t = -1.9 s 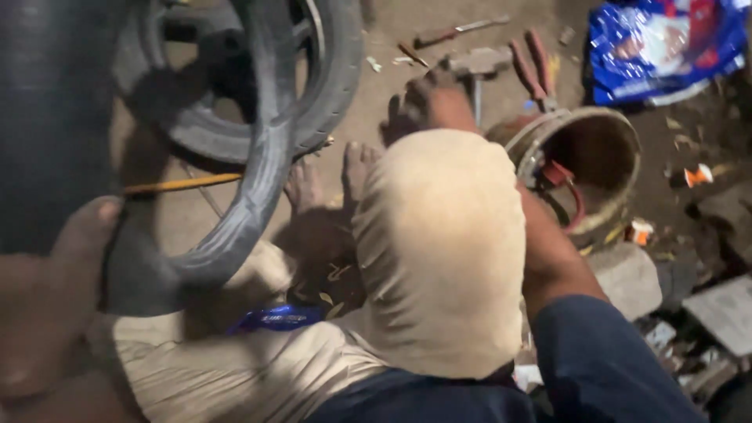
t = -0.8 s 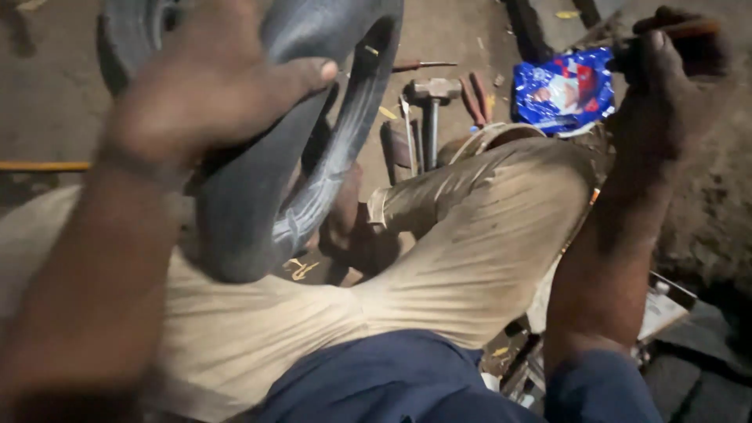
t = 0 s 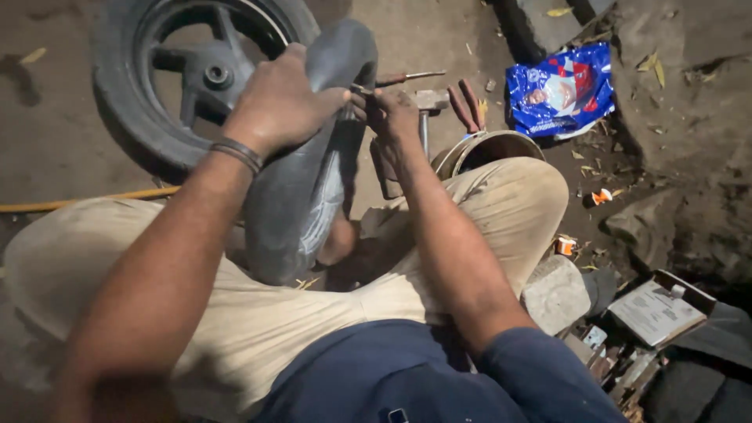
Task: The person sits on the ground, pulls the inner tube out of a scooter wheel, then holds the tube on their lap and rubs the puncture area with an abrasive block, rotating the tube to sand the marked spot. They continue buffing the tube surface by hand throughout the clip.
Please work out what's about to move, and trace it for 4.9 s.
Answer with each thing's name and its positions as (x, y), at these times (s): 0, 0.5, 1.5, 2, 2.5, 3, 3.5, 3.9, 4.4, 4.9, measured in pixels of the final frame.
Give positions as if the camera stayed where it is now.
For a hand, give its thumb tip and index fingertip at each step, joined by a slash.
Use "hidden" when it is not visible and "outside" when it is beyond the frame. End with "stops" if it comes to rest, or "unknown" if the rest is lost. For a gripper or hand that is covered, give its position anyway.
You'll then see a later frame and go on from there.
left hand: (343, 97)/(301, 64) (335, 99)/(298, 65) (338, 109)/(303, 76) (332, 106)/(296, 72) (334, 110)/(301, 76) (336, 114)/(305, 76) (336, 115)/(305, 80) (335, 117)/(304, 80) stops
right hand: (379, 77)/(379, 79) (378, 72)/(376, 77) (367, 74)/(367, 90) (365, 80)/(363, 68) (371, 78)/(368, 71) (357, 90)/(362, 87) stops

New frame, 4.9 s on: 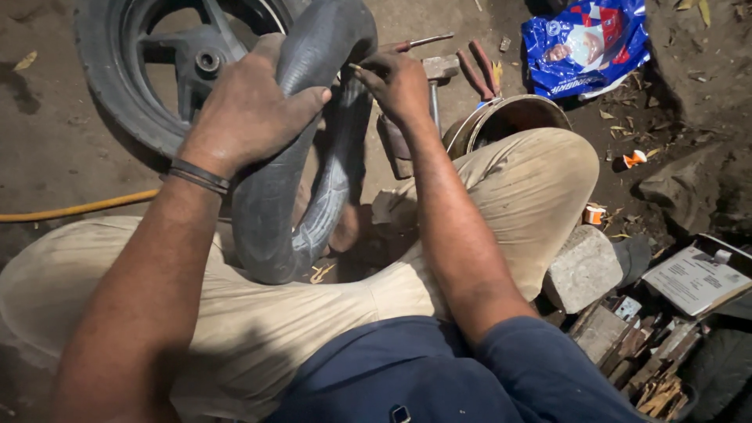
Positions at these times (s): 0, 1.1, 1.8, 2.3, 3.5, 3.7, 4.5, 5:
grey rubber inner tube: (296, 143) (381, 118) (355, 132) (315, 128) (333, 93) (325, 94) (344, 103) (346, 89)
small thin valve tool: (364, 71) hidden hidden (383, 78) hidden hidden hidden hidden
reddish abrasive sanding block: (395, 146) (395, 146) (395, 146) (404, 144) (391, 124) (363, 119) (379, 114) (382, 103)
left hand: (322, 97)/(288, 58) (373, 194)/(351, 116) (357, 172)/(346, 159) (325, 125)/(319, 115) (351, 106)/(336, 99) (344, 111)/(329, 96) (366, 159)/(357, 137) (358, 166)/(356, 119)
right hand: (356, 68)/(361, 58) (427, 52)/(385, 68) (370, 81)/(356, 102) (402, 83)/(415, 85) (411, 74)/(392, 58) (364, 106)/(367, 74) (389, 89)/(400, 62) (372, 88)/(410, 31)

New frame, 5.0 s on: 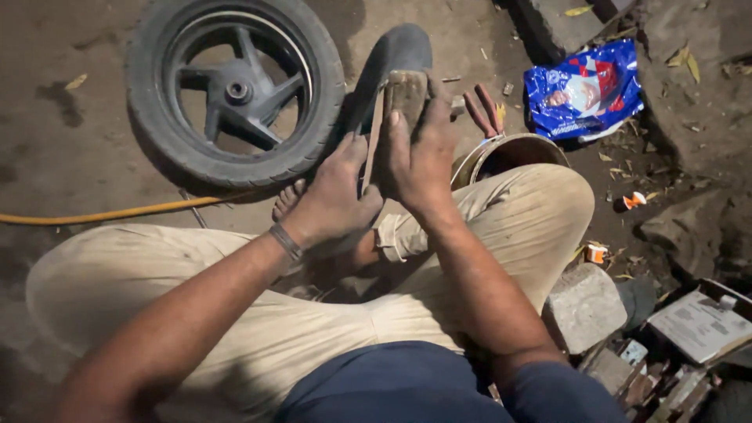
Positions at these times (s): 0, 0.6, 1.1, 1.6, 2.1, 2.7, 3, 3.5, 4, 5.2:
grey rubber inner tube: (367, 118) (361, 130) (368, 149) (354, 141) (368, 148) (370, 151) (369, 150) (371, 149) (368, 151) (360, 148)
reddish abrasive sanding block: (401, 127) (433, 137) (430, 168) (413, 142) (407, 166) (425, 117) (422, 112) (371, 181) (417, 114) (375, 164)
left hand: (373, 186)/(374, 144) (337, 154)/(358, 112) (347, 167)/(361, 111) (350, 148)/(346, 137) (363, 161)/(369, 146) (362, 163)/(365, 150) (360, 161)/(361, 150) (356, 161)/(357, 149) (358, 162)/(361, 140) (353, 159)/(359, 136)
right hand: (390, 118)/(426, 72) (430, 111)/(457, 55) (410, 129)/(403, 118) (402, 111)/(399, 100) (420, 107)/(427, 96) (413, 90)/(422, 75) (408, 92)/(418, 76) (383, 114)/(393, 102) (409, 91)/(417, 83) (388, 111)/(407, 88)

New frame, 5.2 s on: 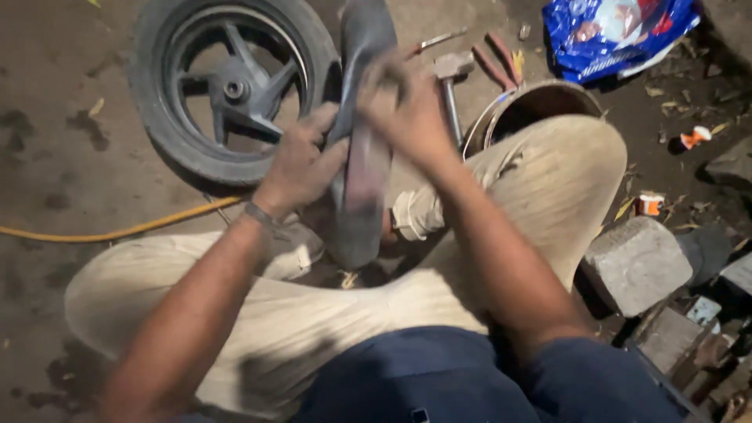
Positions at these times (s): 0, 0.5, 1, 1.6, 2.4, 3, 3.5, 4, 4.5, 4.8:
reddish abrasive sanding block: (371, 143) (407, 84) (381, 116) (392, 147) (403, 81) (379, 117) (398, 109) (386, 102) (395, 136) (404, 95)
left hand: (346, 142)/(349, 117) (349, 139)/(349, 112) (346, 142)/(351, 115) (347, 139)/(352, 115) (349, 141)/(346, 134) (346, 147)/(349, 130) (347, 141)/(349, 127) (344, 137)/(342, 124) (346, 135)/(346, 120) (346, 138)/(348, 117)
right hand: (380, 84)/(396, 54) (404, 51)/(411, 44) (389, 71)/(405, 46) (378, 85)/(394, 72) (400, 57)/(412, 43) (380, 65)/(398, 38) (394, 59)/(410, 55) (384, 58)/(398, 48) (392, 70)/(411, 51) (399, 56)/(410, 50)

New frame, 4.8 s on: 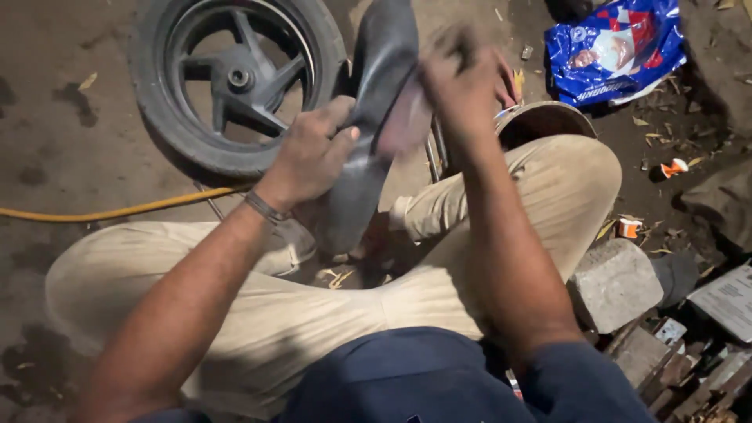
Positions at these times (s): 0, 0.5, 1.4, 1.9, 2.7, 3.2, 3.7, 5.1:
reddish abrasive sanding block: (415, 101) (402, 102) (379, 178) (425, 83) (402, 145) (410, 95) (403, 143) (395, 157)
left hand: (356, 137)/(359, 116) (357, 145)/(371, 109) (358, 148)/(361, 134) (362, 150)/(358, 143) (359, 138)/(365, 127) stops
right hand: (414, 63)/(425, 58) (408, 59)/(427, 42) (383, 95)/(398, 79) (424, 55)/(438, 44) (405, 76)/(421, 64) (414, 74)/(426, 63) (408, 76)/(421, 72) (412, 75)/(430, 61)

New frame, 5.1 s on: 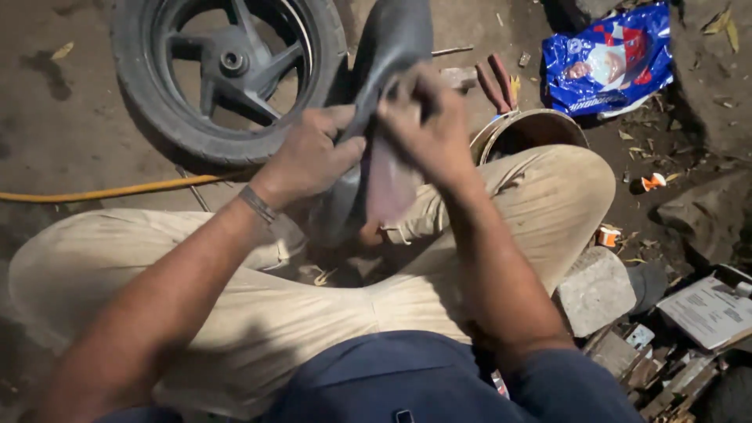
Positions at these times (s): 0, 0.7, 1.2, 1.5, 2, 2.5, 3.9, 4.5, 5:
reddish abrasive sanding block: (394, 155) (400, 137) (436, 82) (434, 78) (407, 144) (403, 108) (419, 86) (392, 127) (424, 91)
left hand: (363, 139)/(370, 121) (362, 144)/(372, 123) (360, 148)/(367, 125) (357, 144)/(365, 126) (353, 136)/(349, 130) (358, 141)/(353, 133) (358, 135)/(350, 127) (353, 133)/(360, 120) (357, 136)/(367, 111)
right hand: (417, 73)/(436, 60) (414, 69)/(435, 52) (433, 43)/(452, 41) (438, 39)/(454, 34) (408, 73)/(420, 59) (407, 58)/(425, 50) (423, 43)/(438, 50) (398, 82)/(416, 73) (433, 48)/(448, 47)

